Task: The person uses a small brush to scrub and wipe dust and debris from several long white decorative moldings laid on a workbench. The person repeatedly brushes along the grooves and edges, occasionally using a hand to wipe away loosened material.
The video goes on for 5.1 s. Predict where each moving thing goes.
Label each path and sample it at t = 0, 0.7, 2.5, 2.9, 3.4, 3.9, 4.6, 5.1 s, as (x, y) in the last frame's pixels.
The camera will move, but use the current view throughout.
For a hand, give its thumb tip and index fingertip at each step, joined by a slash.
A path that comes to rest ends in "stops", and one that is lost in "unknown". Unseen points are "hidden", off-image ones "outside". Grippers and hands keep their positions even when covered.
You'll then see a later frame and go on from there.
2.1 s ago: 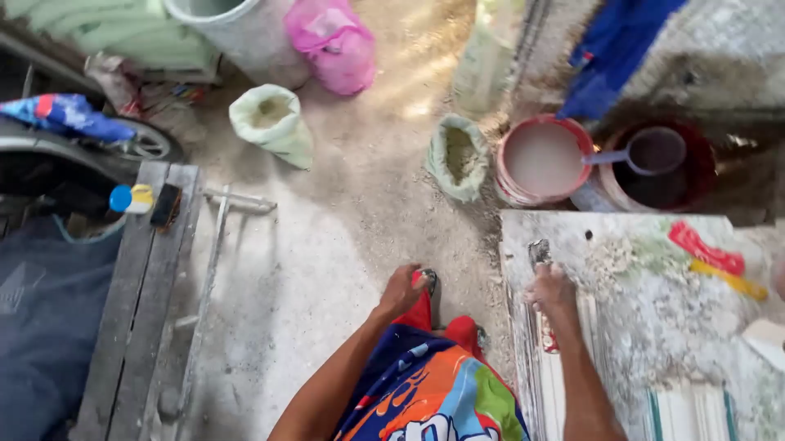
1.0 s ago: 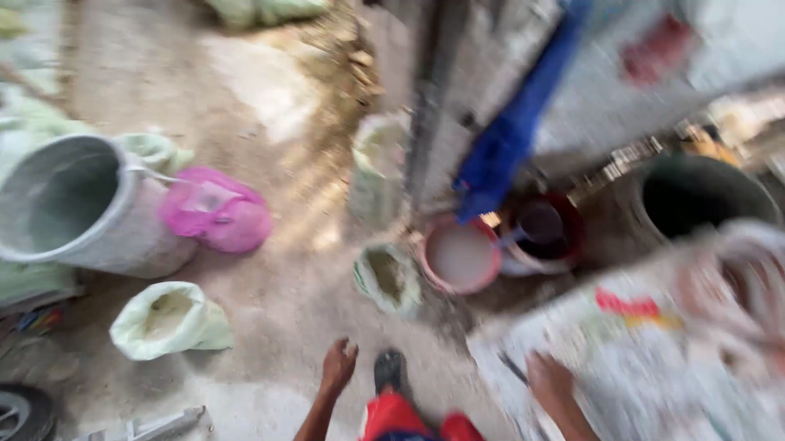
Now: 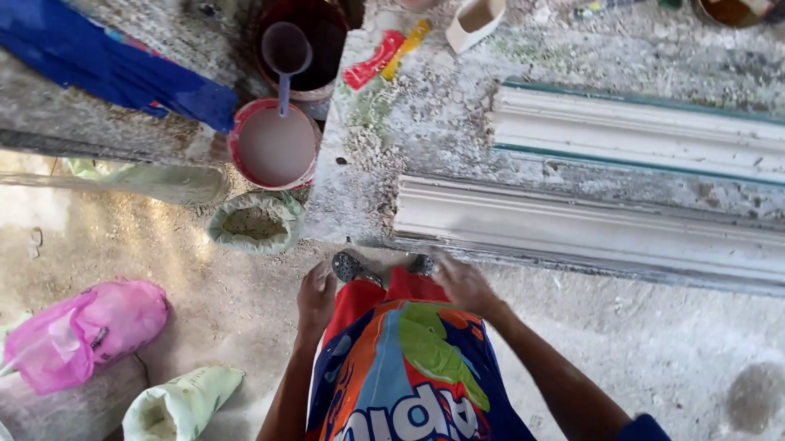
metal scraper with red handle: (434, 267) (425, 254) (497, 251) (704, 277) (696, 287) (672, 280) outside outside
left hand: (335, 273)/(326, 263) (408, 214)/(428, 191) (519, 230)/(536, 212) (520, 232)/(547, 214) (532, 235)/(562, 219) (739, 252)/(759, 239) (746, 256)/(780, 239) outside
right hand: (433, 270)/(429, 254) (427, 249)/(426, 245) (516, 216)/(521, 247) (688, 275)/(700, 278) (700, 284)/(693, 279) (701, 277)/(696, 277) outside outside

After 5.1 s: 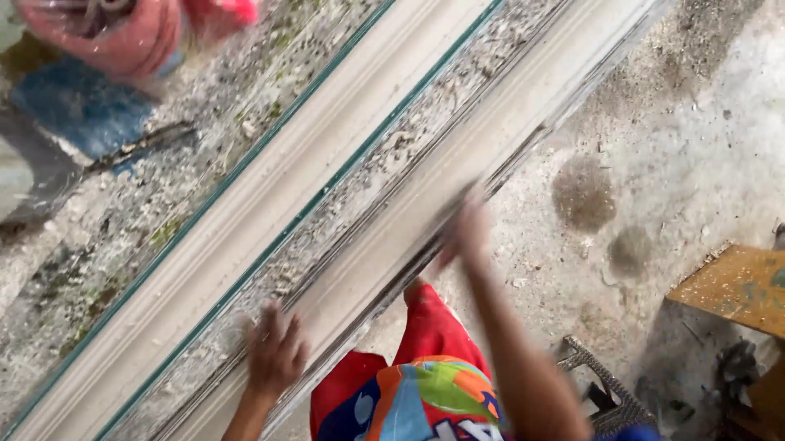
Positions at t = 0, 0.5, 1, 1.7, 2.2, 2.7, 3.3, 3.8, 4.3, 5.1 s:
metal scraper with red handle: (459, 223) (514, 163) (614, 58) (568, 107) (611, 71) (631, 47) outside (596, 81) outside (647, 19)
left hand: (307, 340)/(296, 316) (418, 224)/(415, 190) (423, 218)/(418, 186) (517, 117)/(513, 79) (530, 91)/(522, 56) (536, 90)/(529, 53) (531, 84)/(509, 55) (512, 71)/(481, 48) (505, 71)/(467, 50) (536, 128)/(506, 141)
right hand: (452, 242)/(465, 215) (510, 145)/(503, 155) (616, 42)/(606, 58) (575, 90)/(579, 85) (621, 39)/(603, 60) (631, 51)/(626, 54) outside (609, 87)/(597, 88) outside (654, 32)/(636, 34)

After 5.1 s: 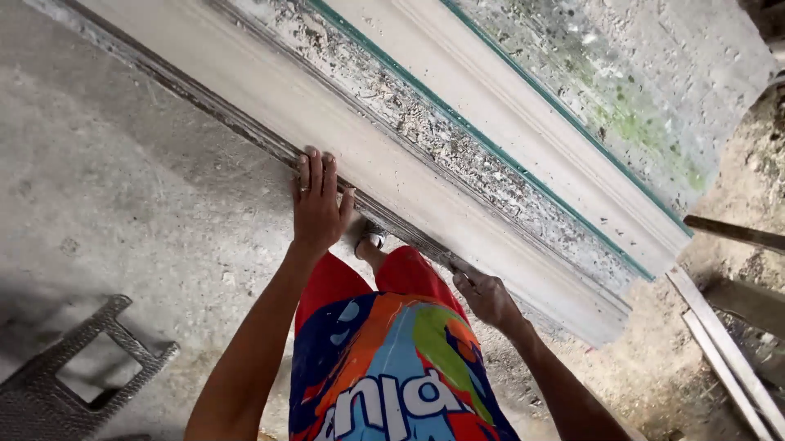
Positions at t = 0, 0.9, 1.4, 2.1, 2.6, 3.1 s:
metal scraper with red handle: (464, 272) (476, 285) (353, 211) outside outside outside
left hand: (352, 188)/(332, 154) (348, 200)/(336, 162) (289, 164)/(299, 144) outside outside outside
right hand: (453, 280)/(452, 271) (471, 297)/(470, 282) (346, 225)/(358, 221) outside outside outside

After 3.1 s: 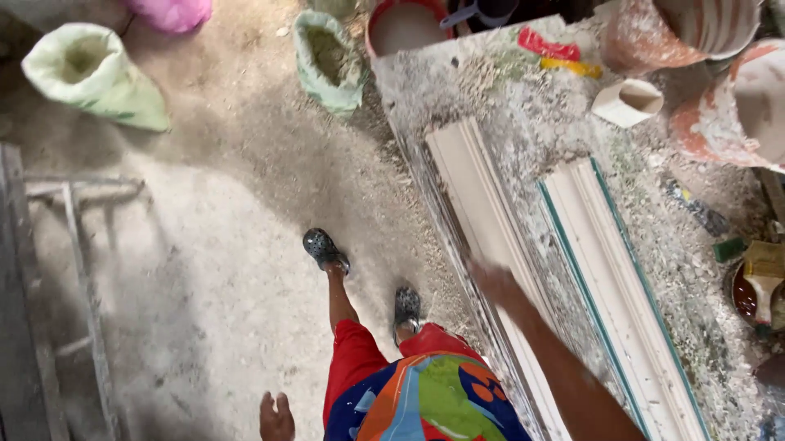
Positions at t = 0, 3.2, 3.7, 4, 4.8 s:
metal scraper with red handle: (476, 267) outside outside outside outside
right hand: (471, 262)/(465, 250) outside outside outside outside

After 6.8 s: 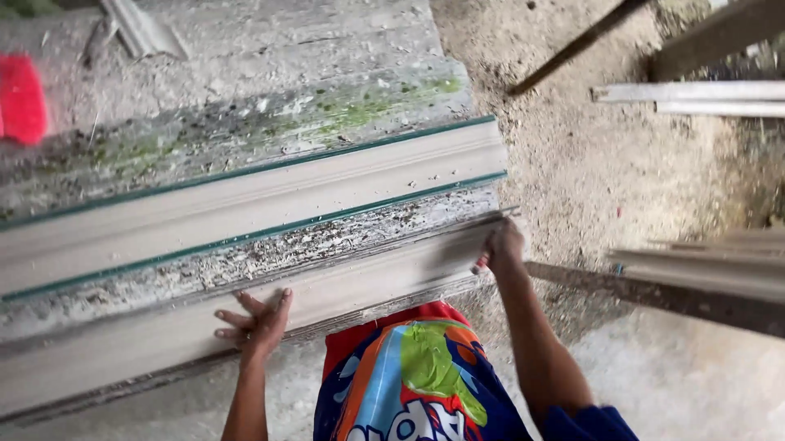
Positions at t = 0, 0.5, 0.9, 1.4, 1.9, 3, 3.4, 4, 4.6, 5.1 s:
metal scraper with red handle: (495, 240) (457, 233) (497, 228) (494, 231) (447, 241) (453, 243) (541, 230) (631, 242) (393, 251) (492, 230)
left hand: (287, 293)/(234, 297) (281, 301)/(282, 331) (281, 300)/(252, 311) (277, 299)/(259, 315) (237, 309)/(260, 306) (286, 309)/(256, 295) (240, 342)/(222, 336) (259, 323)/(255, 298) (272, 298)/(244, 303) (273, 298)/(236, 304)
right hand: (503, 225)/(489, 226) (471, 222)/(483, 218) (509, 210)/(502, 215) (513, 221)/(498, 220) (483, 226)/(462, 232) (463, 245)/(463, 244) (546, 227)/(543, 222) (617, 229)/(612, 222) (410, 269)/(413, 262) (498, 235)/(486, 229)

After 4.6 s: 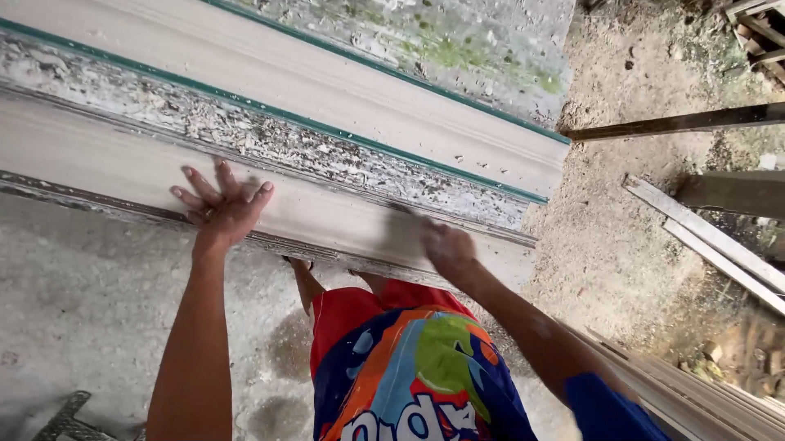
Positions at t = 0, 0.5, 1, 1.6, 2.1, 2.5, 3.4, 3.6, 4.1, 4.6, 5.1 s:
metal scraper with red handle: (415, 216) (522, 250) (383, 214) (424, 227) (317, 200) (236, 182) outside outside outside outside outside
left hand: (271, 192)/(234, 179) (274, 193)/(228, 176) (271, 199)/(209, 178) (285, 213)/(218, 182) (283, 218)/(220, 183) (286, 219)/(228, 184) (83, 161)/outside (75, 161)/outside outside outside outside
right hand: (422, 243)/(427, 237) (527, 259)/(515, 247) (379, 223)/(382, 212) (417, 234)/(430, 227) (312, 208)/(322, 196) (222, 190)/(244, 179) outside/(7, 85) outside outside outside outside

